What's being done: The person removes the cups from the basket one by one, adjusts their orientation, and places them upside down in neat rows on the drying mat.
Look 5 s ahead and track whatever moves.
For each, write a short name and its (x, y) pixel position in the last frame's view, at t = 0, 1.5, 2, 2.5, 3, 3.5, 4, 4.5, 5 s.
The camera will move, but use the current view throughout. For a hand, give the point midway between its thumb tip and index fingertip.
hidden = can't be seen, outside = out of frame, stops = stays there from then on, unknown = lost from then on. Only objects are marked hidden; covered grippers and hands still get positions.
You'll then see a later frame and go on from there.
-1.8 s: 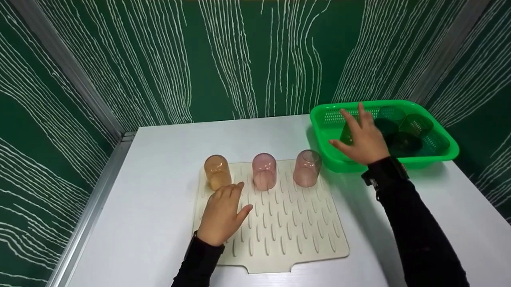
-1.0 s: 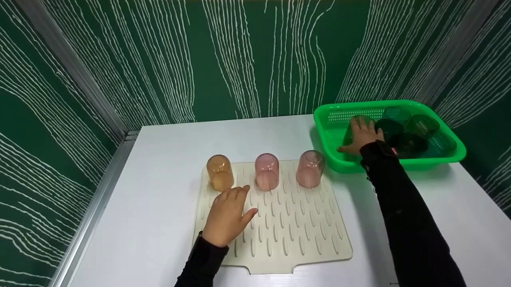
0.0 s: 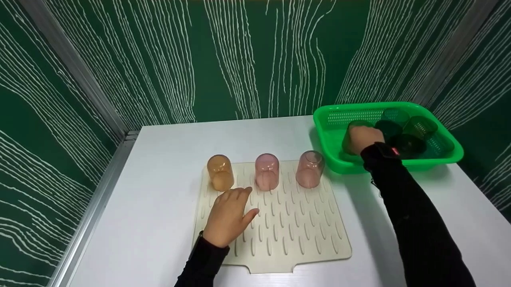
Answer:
amber translucent cup: (357, 136) (297, 169) (286, 176) (271, 187) (262, 192) (259, 193) (232, 188) (218, 187) (216, 196)
left hand: (265, 198) (267, 194) (269, 185) (263, 180) (261, 178) (262, 182) (237, 178) (231, 177) (231, 183)
right hand: (364, 141) (313, 179) (304, 186) (290, 197) (285, 203) (284, 205) (304, 186) (326, 174) (328, 178)

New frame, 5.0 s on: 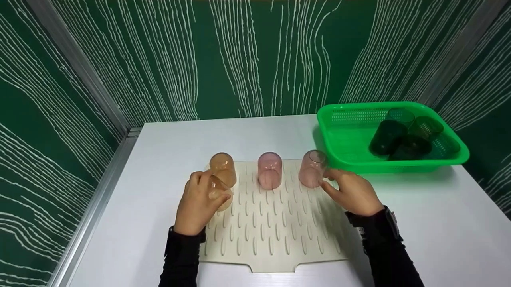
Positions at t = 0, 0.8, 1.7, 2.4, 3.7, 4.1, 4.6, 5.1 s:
right hand: (331, 177) (327, 181) (326, 181) (327, 176) (400, 140) (409, 155) (412, 152) (412, 137)

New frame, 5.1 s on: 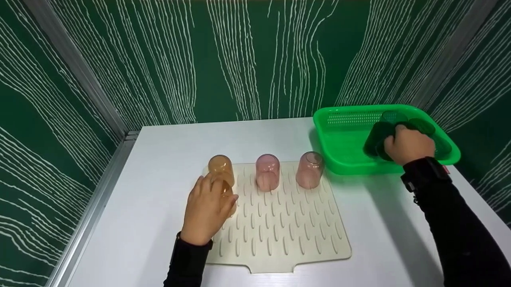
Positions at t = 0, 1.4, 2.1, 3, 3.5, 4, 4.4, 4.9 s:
dark gray translucent cup: (398, 142) (302, 171) (287, 179) (273, 190) (266, 188) (265, 191) (268, 199) (270, 202)
left hand: (240, 185) (257, 186) (271, 184) (271, 182) (267, 182) (272, 185) (283, 196) (288, 201)
right hand: (405, 138) (317, 176) (304, 187) (294, 200) (304, 196) (323, 178) stops

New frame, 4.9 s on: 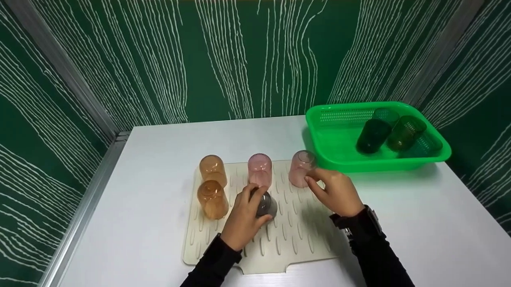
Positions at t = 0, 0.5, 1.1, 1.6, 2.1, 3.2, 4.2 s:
left hand: (280, 200) (283, 195) (285, 189) (283, 190) (265, 188) (258, 192) (261, 193)
right hand: (316, 176) (316, 176) (314, 178) (314, 178) (314, 181) (340, 149) (376, 135)

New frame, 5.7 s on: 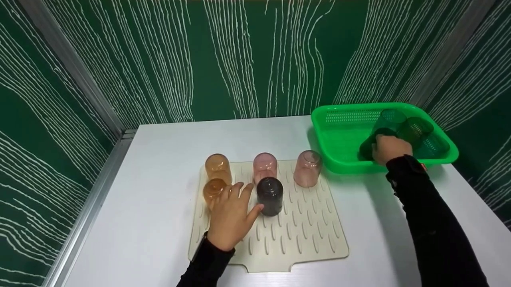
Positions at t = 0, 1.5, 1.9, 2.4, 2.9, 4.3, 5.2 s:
dark gray translucent cup: (377, 144) (318, 161) (301, 171) (293, 179) (281, 190) (278, 200) (295, 210)
left hand: (267, 194) (268, 193) (268, 191) (271, 183) (272, 180) (279, 188) (305, 199)
right hand: (386, 145) (336, 167) (321, 178) (314, 187) (307, 201) (335, 181) (346, 177)

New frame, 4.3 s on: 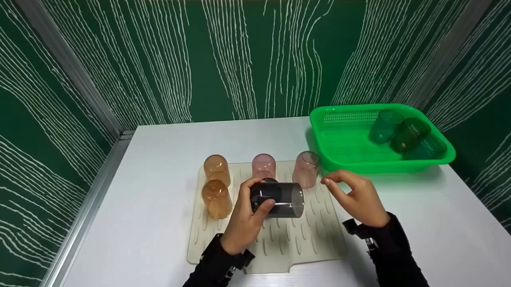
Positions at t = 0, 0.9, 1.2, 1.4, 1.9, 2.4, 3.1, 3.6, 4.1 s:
dark gray translucent cup: (277, 200) (294, 210) (303, 206) (310, 200) (314, 197) stops
left hand: (278, 188) (304, 200) (323, 197) (330, 193) (337, 189) (341, 190) (334, 187) (283, 185) (265, 184)
right hand: (333, 181) (345, 178) (349, 178) (349, 179) (348, 178) (347, 178) stops

